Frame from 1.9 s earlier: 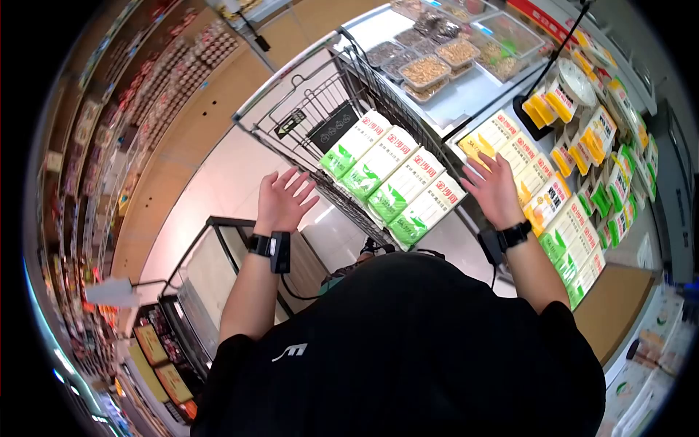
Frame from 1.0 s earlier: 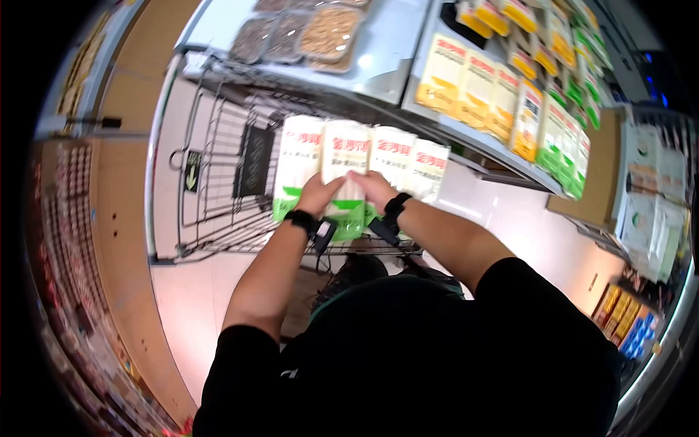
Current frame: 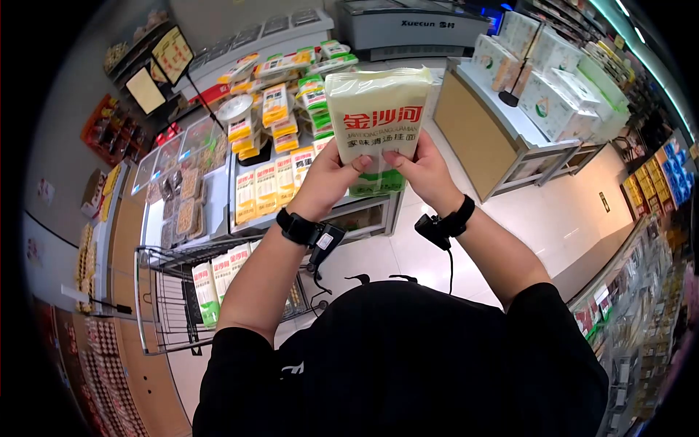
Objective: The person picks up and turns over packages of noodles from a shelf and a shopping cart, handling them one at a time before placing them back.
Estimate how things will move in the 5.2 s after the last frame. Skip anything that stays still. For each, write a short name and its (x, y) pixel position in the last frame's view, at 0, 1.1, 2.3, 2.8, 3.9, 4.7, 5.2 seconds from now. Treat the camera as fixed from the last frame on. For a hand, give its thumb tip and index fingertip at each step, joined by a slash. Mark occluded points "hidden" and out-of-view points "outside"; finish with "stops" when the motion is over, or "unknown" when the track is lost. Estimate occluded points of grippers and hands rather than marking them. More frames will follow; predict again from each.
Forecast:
green and white noodle pack: (378, 137) (383, 112) (382, 145) stops
green and white noodle pack: (239, 265) (239, 265) (239, 265) (239, 265) (245, 272) (256, 225) (336, 139)
left hand: (369, 153)/(367, 136) (378, 105)/(380, 111) (371, 139)/(361, 148) (287, 172)/(293, 185) (245, 283)/(236, 289) (254, 236)/(254, 232) (333, 142)/(330, 138)
right hand: (387, 153)/(389, 126) (387, 99)/(391, 96) (389, 125)/(394, 125) (320, 135)/(320, 137) (243, 260)/(250, 266) (258, 222)/(255, 221) (353, 144)/(347, 134)

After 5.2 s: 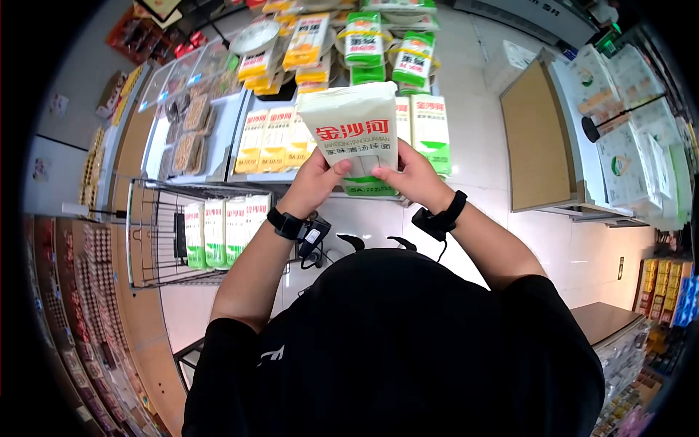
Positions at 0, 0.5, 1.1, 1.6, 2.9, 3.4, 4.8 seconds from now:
green and white noodle pack: (356, 142) (445, 114) (411, 141) (389, 132) (397, 133) stops
left hand: (346, 156)/(347, 140) (451, 136)/(440, 111) (407, 137)/(400, 128) (380, 127)/(379, 125) (287, 209)/(277, 219) (242, 243)/(239, 245) (257, 223)/(259, 215)
right hand: (374, 168)/(373, 144) (472, 155)/(472, 121) (424, 143)/(428, 133) (391, 128)/(401, 124) (351, 169)/(351, 162) (274, 222)/(280, 218) (264, 217)/(273, 216)

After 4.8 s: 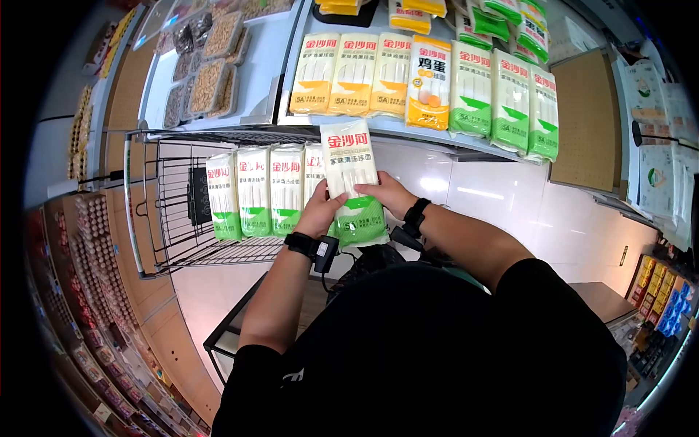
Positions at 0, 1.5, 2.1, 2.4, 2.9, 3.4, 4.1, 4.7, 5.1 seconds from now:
green and white noodle pack: (353, 184) (493, 87) (477, 84) (479, 81) (478, 81) (478, 81) (475, 83) (474, 89) (474, 89)
yellow egg noodle pack: (429, 83) (429, 83) (429, 83) (430, 73) (423, 87) (371, 84) (532, 96) (548, 135) (548, 126)
left hand: (345, 190)/(343, 176) (490, 82)/(483, 81) (468, 81)/(455, 84) (450, 66)/(432, 54) (428, 74)/(418, 73) (374, 71)/(371, 68) (473, 79)/(459, 66) (477, 93)/(461, 75) (468, 91)/(448, 72)
right hand: (356, 182)/(359, 177) (508, 90)/(508, 87) (494, 81)/(495, 85) (489, 91)/(490, 85) (510, 102)/(506, 102) (506, 92)/(501, 91) (540, 94)/(538, 88) (557, 132)/(551, 131) (555, 127)/(554, 118)

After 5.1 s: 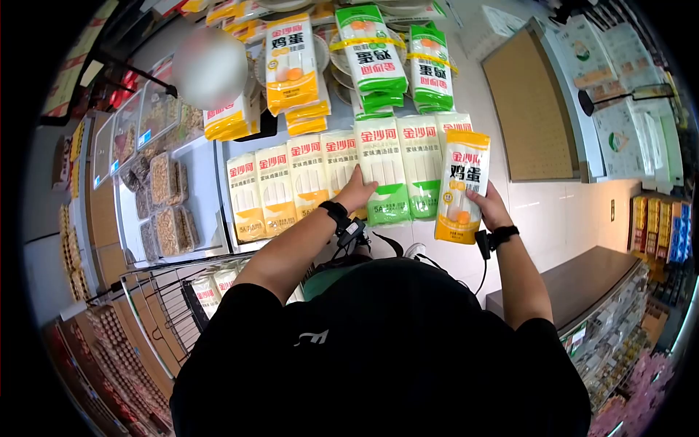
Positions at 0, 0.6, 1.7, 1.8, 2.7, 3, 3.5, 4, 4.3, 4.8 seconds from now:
green and white noodle pack: (383, 169) hidden (379, 183) stops
yellow egg noodle pack: (463, 186) (347, 144) (199, 76) stops
left hand: (376, 179)/(355, 160) (337, 169)/(334, 145) (182, 94)/(195, 98) (182, 95)/(195, 98) (178, 105)/(187, 110) (199, 175)/(210, 179) (306, 245)/(318, 242) (283, 340)/(288, 321) (223, 369)/(232, 352) (220, 316)/(228, 311)
right hand: (468, 189)/(468, 174) (352, 161)/(353, 128) (192, 90)/(193, 86) (189, 92)/(192, 90) (208, 87)/(228, 95) (274, 93)/(271, 110) (384, 177)/(366, 181) (387, 246)/(354, 246) (288, 287)/(278, 284) unknown

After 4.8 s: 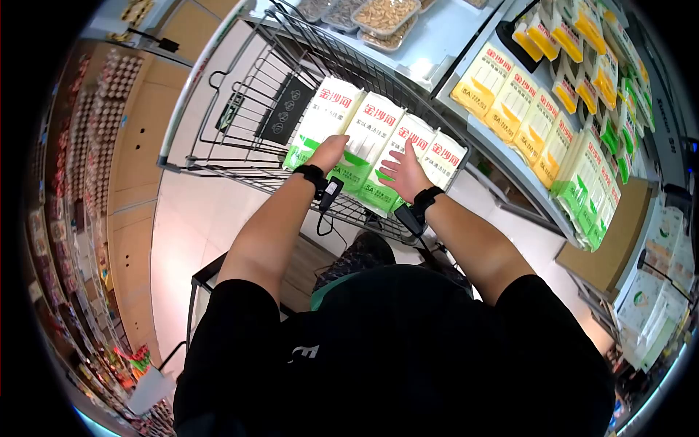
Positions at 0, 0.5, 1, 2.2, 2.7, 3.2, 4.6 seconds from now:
green and white noodle pack: (365, 141) (368, 143) (387, 168) (584, 265) (593, 192) (581, 176) (582, 171)
left hand: (345, 133)/(348, 139) (357, 139)/(344, 138) (384, 171)/(374, 157) (588, 274)/(591, 260) (599, 194)/(595, 185) (586, 175)/(578, 167) (523, 189)/(513, 187)

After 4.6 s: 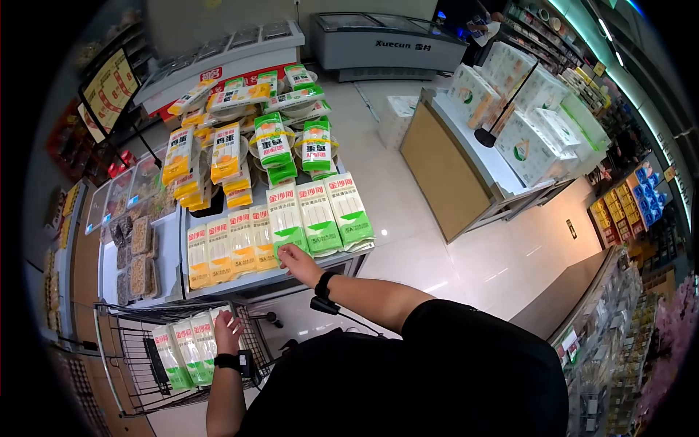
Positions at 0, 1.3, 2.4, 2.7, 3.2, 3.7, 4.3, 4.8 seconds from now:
green and white noodle pack: (171, 357) (173, 354) (253, 323) (333, 292) (358, 254) (345, 203) stops
left hand: (218, 308)/(228, 308) (162, 356)/(163, 358) (253, 337)/(251, 320) (332, 306)/(332, 292) (355, 265)/(353, 256) (343, 209)/(339, 206) (338, 211)/(328, 221) (293, 295)/(292, 308)
right hand: (279, 249)/(278, 249) (164, 349)/(176, 353) (257, 331)/(258, 313) (344, 300)/(345, 281) (365, 257)/(368, 245) (351, 200)/(358, 196) (362, 208)/(373, 201) (325, 251)/(327, 242)

